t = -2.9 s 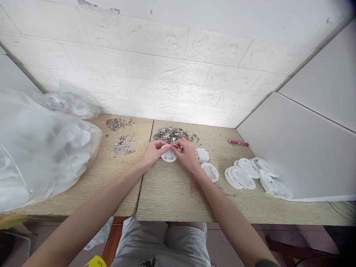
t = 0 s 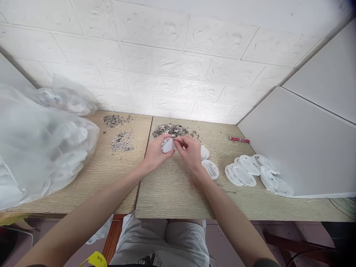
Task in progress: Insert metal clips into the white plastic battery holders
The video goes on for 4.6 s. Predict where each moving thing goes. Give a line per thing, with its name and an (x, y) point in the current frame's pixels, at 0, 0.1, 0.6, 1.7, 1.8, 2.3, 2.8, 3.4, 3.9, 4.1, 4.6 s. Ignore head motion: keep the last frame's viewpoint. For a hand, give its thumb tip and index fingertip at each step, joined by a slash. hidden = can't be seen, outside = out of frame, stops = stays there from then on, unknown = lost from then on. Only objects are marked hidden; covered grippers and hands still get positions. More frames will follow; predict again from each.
thin stick tool: (181, 142) (181, 142) (186, 137) (186, 138) (185, 139) (184, 140) (183, 140) (180, 144) (187, 139) (192, 138) (184, 139)
left hand: (174, 150)/(173, 138) (173, 151)/(174, 139) (174, 148)/(171, 135) (174, 146)/(172, 133) (174, 146)/(172, 133) (174, 147)/(173, 133) (176, 148)/(173, 136) (174, 146)/(171, 134) (176, 148)/(173, 135) (174, 143)/(170, 132) (169, 134)/(177, 139)
right hand: (176, 140)/(173, 143) (176, 141)/(173, 144) (182, 136)/(179, 137) (178, 138)/(177, 138) (178, 138)/(176, 138) (178, 139)/(175, 139) (177, 139)/(174, 141) (177, 141)/(172, 140) (183, 136)/(180, 135) (185, 134)/(183, 134) (179, 139)/(175, 137)

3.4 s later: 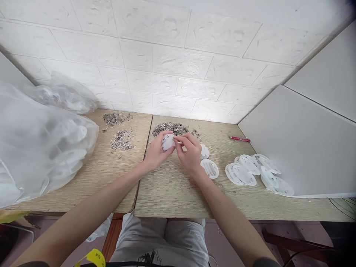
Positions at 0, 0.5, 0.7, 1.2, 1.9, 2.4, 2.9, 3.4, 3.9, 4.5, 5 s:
round white plastic battery holder: (169, 142) (169, 142) (167, 140) (169, 142) (172, 143) (172, 146) (169, 149) (169, 149) (169, 149) (168, 150) (174, 139)
thin stick tool: (180, 142) (188, 137) (193, 137) (185, 138) (183, 139) (183, 140) (181, 141) (179, 142) (181, 140) (181, 139) (183, 150)
left hand: (175, 145)/(172, 133) (176, 147)/(173, 133) (175, 142)/(170, 131) (169, 132)/(178, 138) (170, 136)/(177, 138) (168, 133)/(175, 140) (175, 141)/(172, 144) (172, 139)/(174, 145) (175, 142)/(175, 144) (173, 145)/(173, 145) (174, 139)/(175, 133)
right hand: (178, 140)/(172, 138) (183, 135)/(180, 134) (186, 133)/(184, 132) (179, 138)/(176, 136) (179, 138)/(174, 137) (178, 140)/(175, 139) (173, 141)/(173, 143) (174, 142)/(174, 144) (172, 142)/(175, 142) (172, 142)/(172, 141) (180, 137)/(181, 136)

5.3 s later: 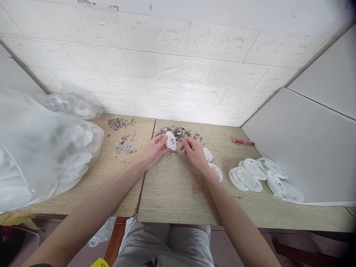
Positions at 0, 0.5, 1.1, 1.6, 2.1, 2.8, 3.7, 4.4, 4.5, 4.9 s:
round white plastic battery holder: (171, 141) (172, 144) (173, 146) (171, 144) (173, 145) (173, 145) (174, 146) stops
thin stick tool: (179, 142) (179, 145) (179, 146) (179, 146) (180, 147) (180, 147) stops
left hand: (169, 135)/(173, 137) (172, 138)/(174, 139) (176, 143)/(175, 141) (171, 137)/(172, 139) (172, 139)/(173, 140) (173, 139)/(172, 139) (176, 145)/(172, 142) (176, 144)/(171, 142) (176, 144)/(171, 142) (177, 147)/(173, 142)
right hand: (182, 139)/(179, 144) (179, 145)/(174, 145) (178, 147)/(174, 147) (180, 146)/(175, 145) (180, 147)/(175, 146) (180, 148)/(175, 148) (181, 149)/(176, 151) stops

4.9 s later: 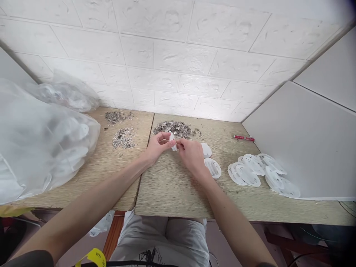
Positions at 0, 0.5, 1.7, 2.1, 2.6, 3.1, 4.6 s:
round white plastic battery holder: (173, 142) (173, 143) (172, 142) (173, 142) (171, 136) (169, 141) (171, 162)
thin stick tool: (179, 145) (178, 146) (178, 143) (177, 145) (180, 139) (181, 141) (171, 143)
left hand: (176, 142)/(172, 137) (177, 143)/(174, 138) (174, 137)/(174, 138) (176, 140)/(174, 139) (169, 131)/(172, 132) (173, 137)/(170, 135) (173, 158)/(171, 159)
right hand: (180, 144)/(175, 147) (179, 146)/(176, 151) (179, 143)/(174, 145) (178, 144)/(175, 147) (179, 139)/(177, 138) (175, 139)/(176, 139) (175, 157)/(177, 159)

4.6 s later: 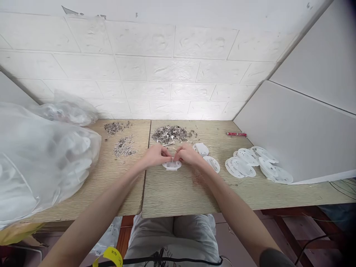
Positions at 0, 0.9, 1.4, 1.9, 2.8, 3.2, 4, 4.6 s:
round white plastic battery holder: (172, 164) (168, 163) (172, 160) (173, 158) (172, 154) (165, 147) (170, 144) (169, 144)
thin stick tool: (170, 145) (177, 152) (176, 142) hidden hidden hidden hidden hidden
left hand: (173, 160)/(172, 161) (174, 155)/(170, 160) (173, 153)/(167, 159) (174, 150)/(166, 158) (168, 141)/(168, 143) (166, 137)/(165, 141) (166, 137)/(172, 139) (166, 136)/(170, 138)
right hand: (175, 158)/(177, 160) (172, 154)/(177, 158) (174, 144)/(171, 143) (129, 151)/(126, 151) (142, 141)/(134, 142) (169, 135)/(168, 137) (172, 135)/(173, 139) (171, 137)/(170, 141)

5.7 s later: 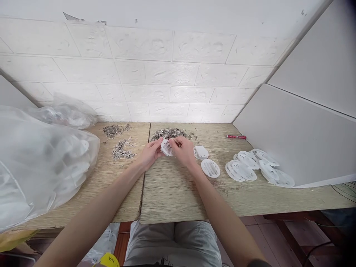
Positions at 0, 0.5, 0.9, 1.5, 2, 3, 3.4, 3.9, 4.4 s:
round white plastic battery holder: (167, 148) (166, 149) (164, 150) (159, 150) (151, 147) (154, 149) (155, 150) stops
left hand: (164, 137)/(169, 143) (164, 138)/(168, 144) (161, 138)/(168, 142) (157, 137)/(166, 144) (150, 132)/(158, 139) unknown
right hand: (171, 139)/(176, 149) (170, 141)/(176, 148) (181, 135)/(179, 139) (168, 149)/(166, 149) (171, 147)/(170, 149) (166, 147)/(163, 149) (167, 147)/(163, 148) (167, 148)/(164, 150) (165, 150)/(163, 153)

